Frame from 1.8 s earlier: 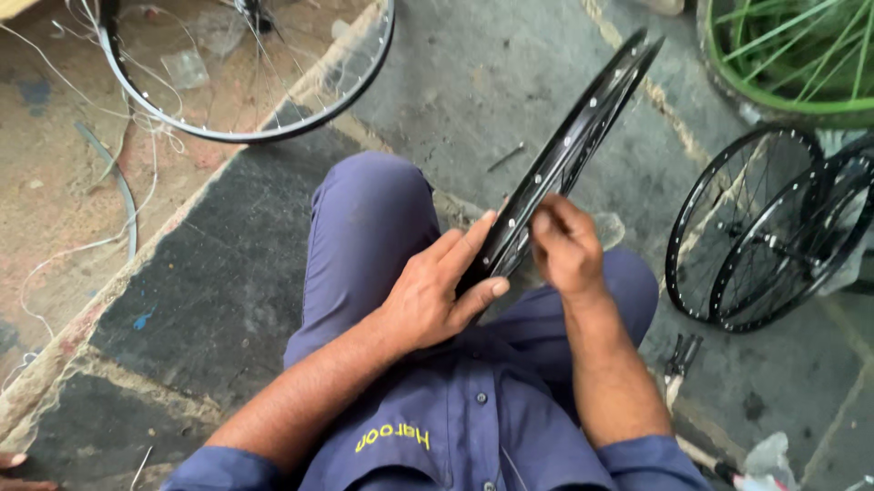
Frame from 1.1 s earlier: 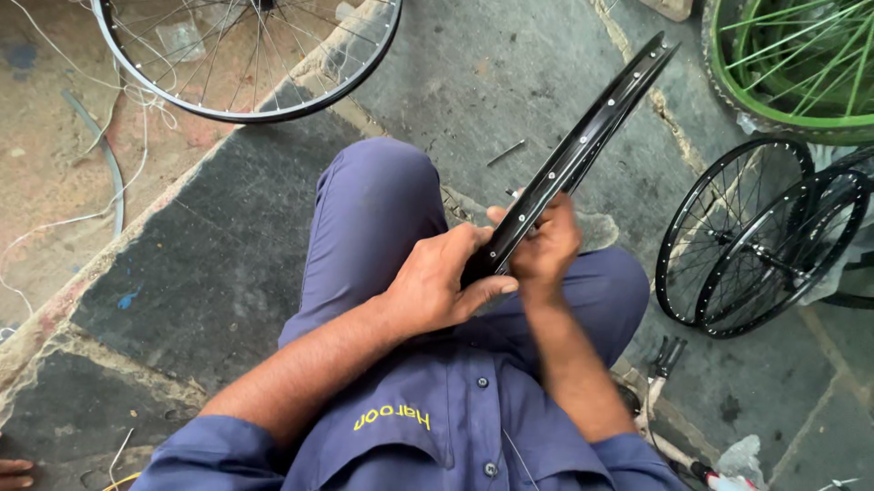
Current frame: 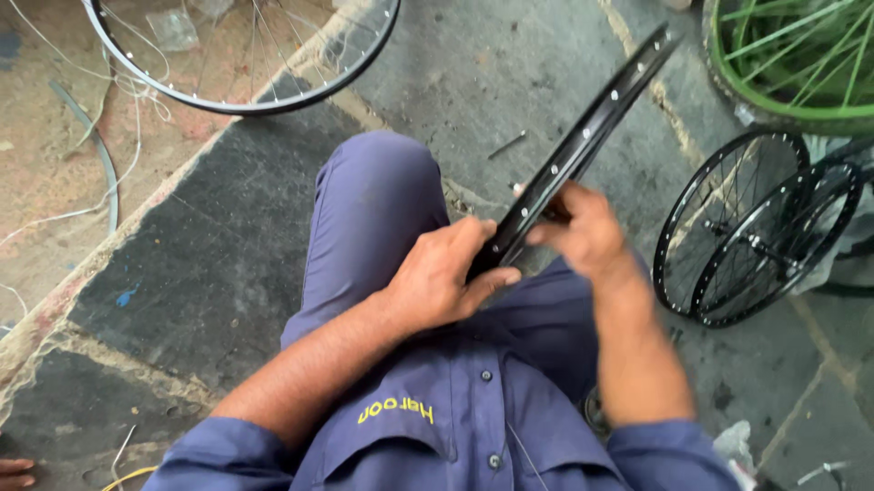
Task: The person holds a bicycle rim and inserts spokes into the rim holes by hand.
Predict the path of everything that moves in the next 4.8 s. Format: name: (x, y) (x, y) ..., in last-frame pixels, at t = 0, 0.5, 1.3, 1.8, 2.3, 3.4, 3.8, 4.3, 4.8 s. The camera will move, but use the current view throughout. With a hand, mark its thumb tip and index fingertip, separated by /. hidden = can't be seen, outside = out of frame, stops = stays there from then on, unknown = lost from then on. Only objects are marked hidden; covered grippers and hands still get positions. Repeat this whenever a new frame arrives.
black spoked bicycle wheel: (568, 153) (574, 152) (571, 158) (577, 164) (567, 153) (539, 151) (569, 153) stops
left hand: (514, 280)/(493, 230) (512, 281)/(495, 231) (513, 280)/(492, 233) (488, 311)/(473, 240) (507, 261)/(495, 182) (486, 261)/(460, 187) (508, 260)/(497, 189) stops
right hand: (521, 234)/(509, 199) (499, 209)/(509, 195) (532, 221)/(534, 206) (535, 212)/(540, 196) (599, 122)/(591, 108) (490, 211)/(514, 204) (504, 192)/(511, 184) (512, 183)/(539, 203) (515, 214)/(531, 186)

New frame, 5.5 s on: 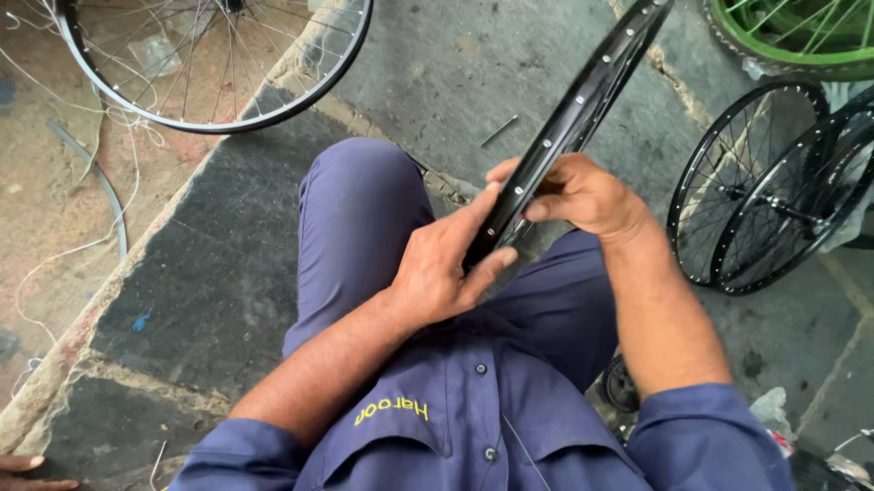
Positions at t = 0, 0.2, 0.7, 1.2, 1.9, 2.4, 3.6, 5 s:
black spoked bicycle wheel: (564, 134) (562, 135) (559, 137) (555, 138) (561, 138) (565, 139) (543, 139) (541, 135)
left hand: (510, 258)/(491, 184) (508, 259)/(491, 188) (510, 259)/(491, 184) (508, 261)/(486, 190) (513, 260)/(493, 185) (511, 268)/(489, 186) (489, 272)/(466, 197) (490, 266)/(472, 192)
right hand: (533, 225)/(509, 176) (503, 190)/(521, 177) (531, 200)/(514, 164) (528, 199)/(533, 175) (537, 196)/(542, 182) (541, 204)/(540, 187) (494, 197)/(516, 201) (491, 182)/(516, 186)

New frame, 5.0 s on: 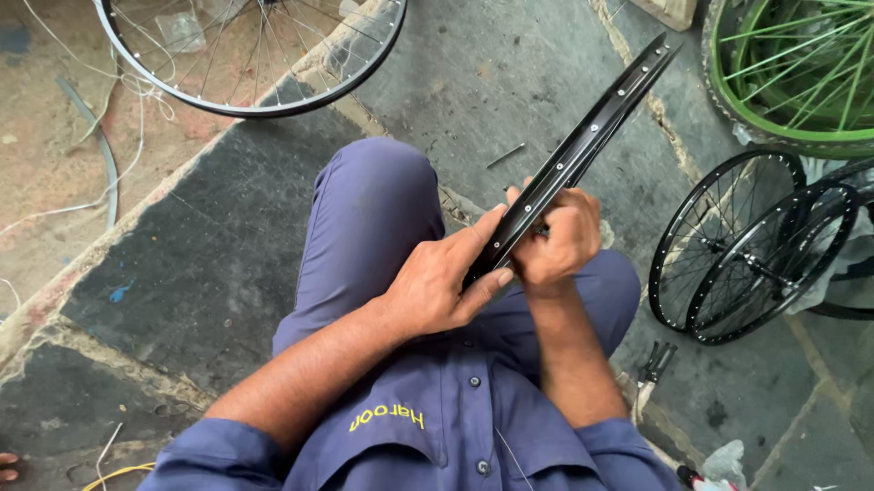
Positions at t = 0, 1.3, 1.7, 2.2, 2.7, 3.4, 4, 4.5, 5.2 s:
right hand: (512, 199)/(536, 206) (536, 236)/(510, 204) (524, 217)/(546, 217) (508, 216)/(517, 193) (545, 214)/(523, 187) (529, 241)/(524, 197) (547, 213)/(533, 191) (536, 218)/(548, 209) (530, 213)/(547, 205)

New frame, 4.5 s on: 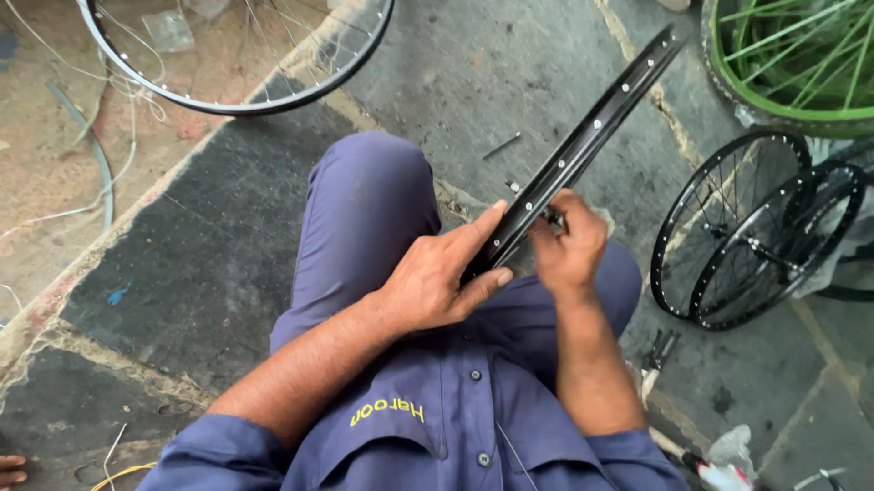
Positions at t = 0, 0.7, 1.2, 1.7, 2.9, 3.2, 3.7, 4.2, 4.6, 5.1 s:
left hand: (503, 281)/(496, 199) (506, 278)/(498, 200) (506, 281)/(515, 195) (502, 274)/(504, 187) (501, 274)/(502, 192) (501, 277)/(505, 191) (491, 292)/(473, 201) (509, 272)/(493, 184) (499, 279)/(480, 198) (509, 272)/(494, 209)
right hand: (536, 210)/(547, 200) (529, 205)/(546, 197) (645, 128)/(634, 121) (547, 193)/(547, 175) (522, 174)/(552, 189) (556, 197)/(559, 169) (533, 197)/(553, 167) (521, 233)/(533, 205) (527, 204)/(504, 186) (542, 214)/(537, 193)

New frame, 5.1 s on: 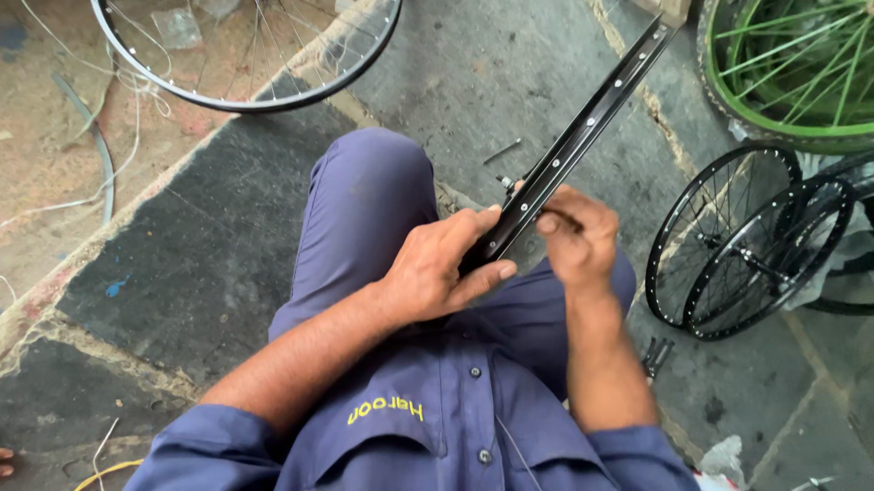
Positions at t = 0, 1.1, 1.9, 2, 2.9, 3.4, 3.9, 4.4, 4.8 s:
black spoked bicycle wheel: (567, 150) (563, 159) (569, 159) (570, 156) (568, 181) (564, 167) (561, 164) (562, 179) (565, 179)
left hand: (510, 273)/(496, 211) (506, 276)/(495, 221) (507, 277)/(495, 217) (506, 276)/(495, 216) (507, 268)/(502, 181) (505, 265)/(504, 178) (502, 270)/(496, 184) (501, 274)/(493, 188) (504, 276)/(497, 194)
right hand: (542, 217)/(538, 197) (515, 235)/(505, 210) (542, 215)/(533, 200) (531, 225)/(522, 194) (621, 138)/(608, 133) (547, 185)/(535, 161) (541, 201)/(548, 178) (506, 214)/(505, 183) (524, 231)/(517, 193)

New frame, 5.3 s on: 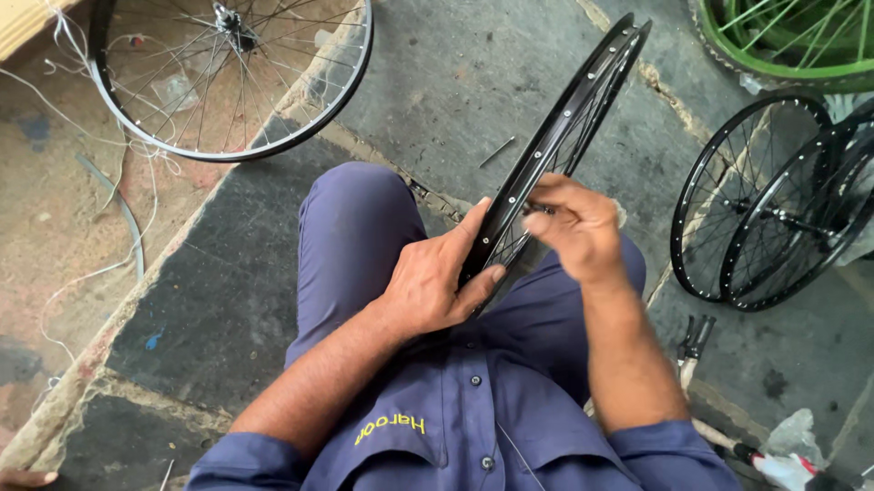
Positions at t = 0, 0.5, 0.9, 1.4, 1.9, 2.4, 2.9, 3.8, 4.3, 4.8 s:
black spoked bicycle wheel: (550, 161) (555, 152) (550, 155) (553, 158) (548, 154) (565, 151) (532, 154) (532, 147) (534, 145) (538, 160)
left hand: (497, 275)/(478, 194) (499, 275)/(482, 195) (497, 276)/(481, 192) (498, 279)/(484, 194) (497, 272)/(480, 192) (490, 290)/(478, 212) (492, 273)/(460, 190) (486, 265)/(463, 209) (486, 267)/(463, 211) (489, 272)/(468, 219)
right hand: (523, 225)/(530, 201) (511, 192)/(539, 185) (494, 193)/(496, 179) (500, 196)/(533, 198) (519, 220)/(503, 177) (558, 163)/(547, 154) (508, 224)/(517, 205) (485, 198)/(510, 202) (492, 222)/(498, 195) (481, 214)/(479, 188)

